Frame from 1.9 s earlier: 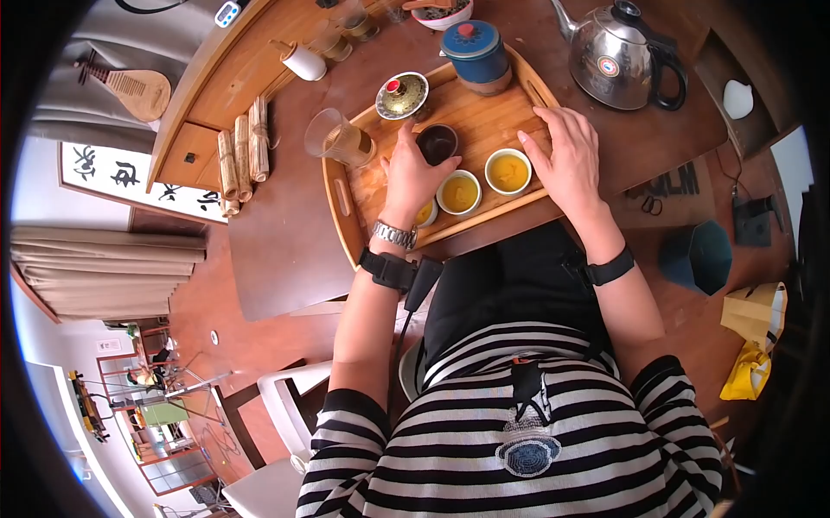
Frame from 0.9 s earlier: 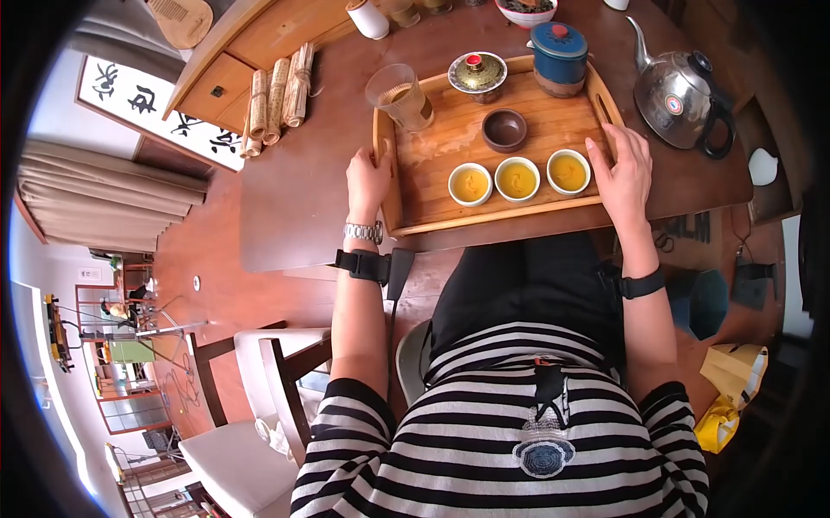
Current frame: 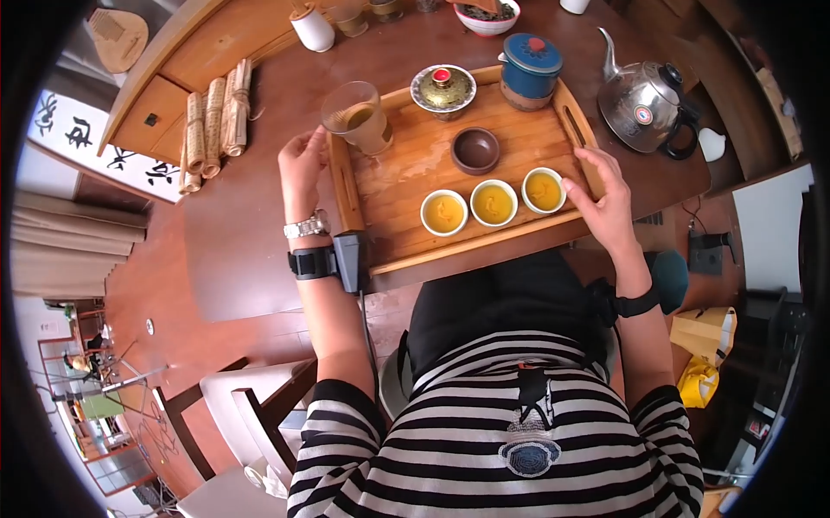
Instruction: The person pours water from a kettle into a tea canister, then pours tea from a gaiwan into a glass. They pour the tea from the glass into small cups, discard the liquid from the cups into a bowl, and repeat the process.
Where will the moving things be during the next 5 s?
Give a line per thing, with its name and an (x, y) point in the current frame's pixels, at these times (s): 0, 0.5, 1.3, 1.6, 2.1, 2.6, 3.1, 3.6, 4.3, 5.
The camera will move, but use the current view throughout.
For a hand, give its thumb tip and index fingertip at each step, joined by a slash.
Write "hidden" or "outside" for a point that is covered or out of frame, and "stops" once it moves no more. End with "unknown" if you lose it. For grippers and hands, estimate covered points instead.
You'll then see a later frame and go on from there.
pale green teacup: (543, 190) (541, 189) (534, 161) (527, 154) (507, 140) (487, 134) (466, 139) (453, 135) (518, 161) (495, 171)
left hand: (320, 128)/(324, 133) (312, 136)/(324, 139) (314, 137)/(316, 154) (314, 137)/(311, 157) (312, 137)/(316, 154) (311, 137)/(314, 155) (311, 137)/(316, 152) (312, 136)/(316, 153) (312, 136)/(316, 153) (314, 137)/(312, 158)
right hand: (569, 182)/(581, 151) (545, 214)/(548, 153) (535, 184)/(546, 129) (530, 178)/(542, 119) (512, 162)/(523, 103) (504, 152)/(499, 92) (499, 147)/(465, 107) (482, 154)/(450, 135) (535, 180)/(537, 129) (513, 209)/(523, 144)

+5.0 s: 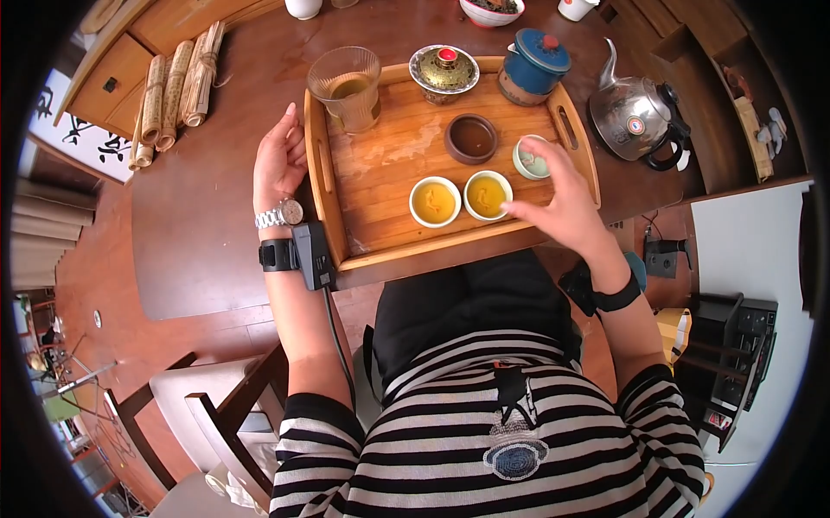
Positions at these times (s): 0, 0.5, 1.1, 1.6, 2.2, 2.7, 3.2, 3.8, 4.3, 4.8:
pale green teacup: (532, 158) (532, 158) (532, 158) (532, 158) (532, 158) (532, 158) (532, 158) (532, 158) (531, 156) (531, 189)
pale green teacup: (488, 196) (488, 196) (499, 180) (512, 125) (494, 121) (499, 142) (503, 165) (487, 192) stops
right hand: (511, 204)/(528, 138) (490, 222)/(499, 151) (498, 205)/(512, 136) (509, 144)/(518, 85) (502, 140)/(483, 84) (503, 135)/(457, 102) (501, 187)/(510, 127) (488, 217)/(495, 156) (525, 161)/(529, 124) (528, 191)/(529, 152)

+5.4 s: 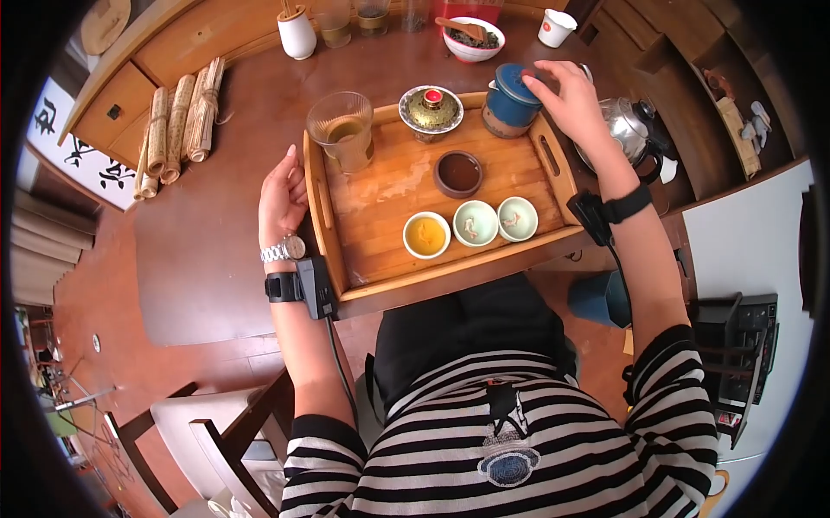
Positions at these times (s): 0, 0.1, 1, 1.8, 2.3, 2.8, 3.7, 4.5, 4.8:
small brown clay bowl: (458, 174) (458, 174) (458, 174) (458, 174) (458, 174) (463, 170) (549, 81) (529, 72) (531, 74)
blue lid with red knob: (516, 83) (515, 82) (534, 136) (510, 167) stops
right hand: (530, 80)/(538, 65) (522, 80)/(531, 68) (544, 133)/(542, 121) (502, 172)/(512, 145) (444, 196)/(464, 138) (456, 193)/(472, 144) (542, 98)/(555, 64) (541, 77)/(520, 60) (551, 77)/(525, 48)

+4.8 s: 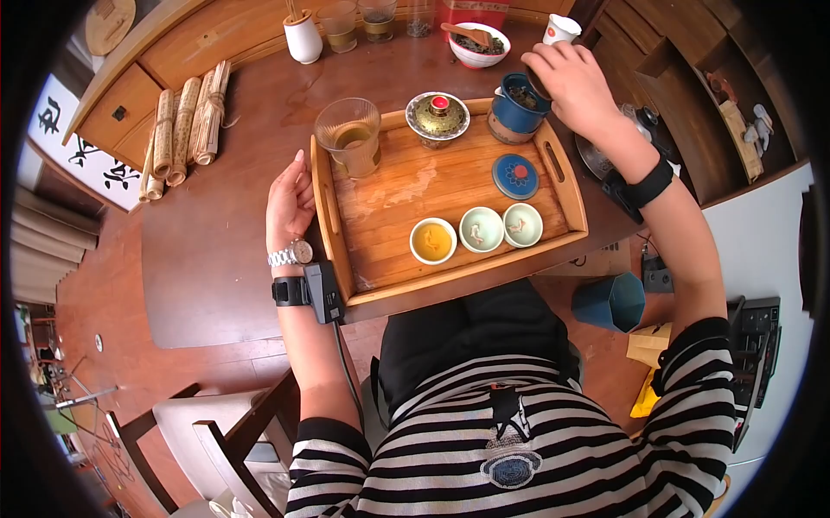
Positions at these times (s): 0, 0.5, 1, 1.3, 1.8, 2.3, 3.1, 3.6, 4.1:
pale green teacup: (433, 241) (433, 241) (433, 241) (433, 241) (433, 241) (479, 170) (540, 82) (544, 82) (548, 81)
small brown clay bowl: (537, 82) (484, 159) (454, 177) stops
right hand: (557, 84)/(531, 56) (482, 186)/(481, 132) (455, 199)/(457, 150) (448, 206)/(455, 147) (441, 266)/(425, 208) (482, 200)/(474, 137) (552, 93)/(539, 60) (544, 87)/(524, 68) (561, 96)/(544, 58)

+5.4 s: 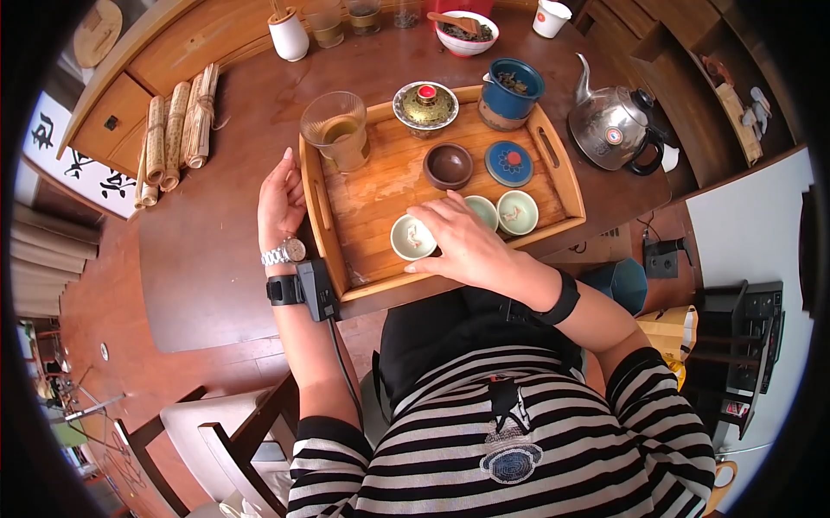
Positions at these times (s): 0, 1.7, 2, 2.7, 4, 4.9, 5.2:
blue lid with red knob: (508, 162) (509, 75) (508, 75) (507, 74) (515, 74) stops
left hand: (288, 151)/(288, 171) (288, 151)/(286, 173) (288, 151)/(287, 172) (294, 153)/(293, 170) (318, 193)/(311, 214) (307, 230)/(294, 230) (286, 236)/(283, 226)
right hand: (417, 264)/(414, 213) (516, 67)/(525, 62) (516, 68)/(523, 62) (511, 69)/(521, 61) (557, 151)/(556, 132) stops

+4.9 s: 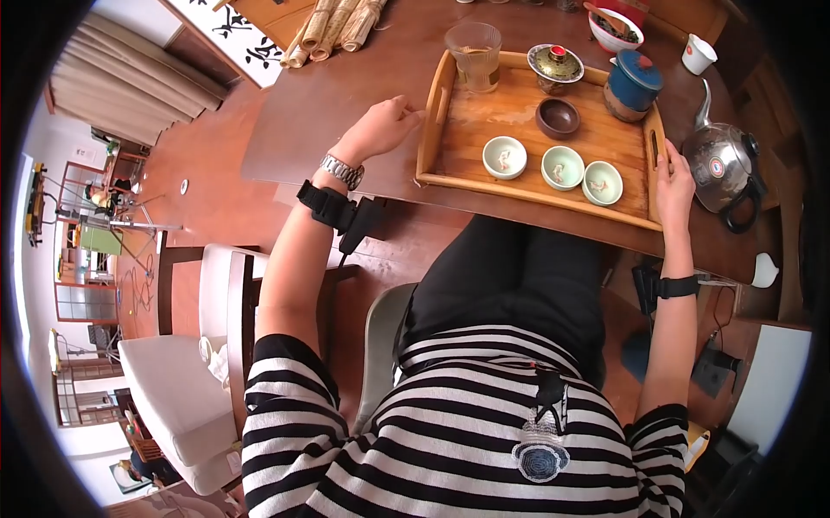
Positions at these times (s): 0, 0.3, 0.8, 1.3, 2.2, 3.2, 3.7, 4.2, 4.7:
left hand: (419, 114)/(410, 114) (400, 109)/(402, 104) (396, 106)/(400, 103) (460, 127)/(437, 148) (559, 276)/(588, 257) (548, 260)/(580, 231) (540, 255)/(567, 223) (534, 256)/(562, 218) (538, 255)/(561, 219)

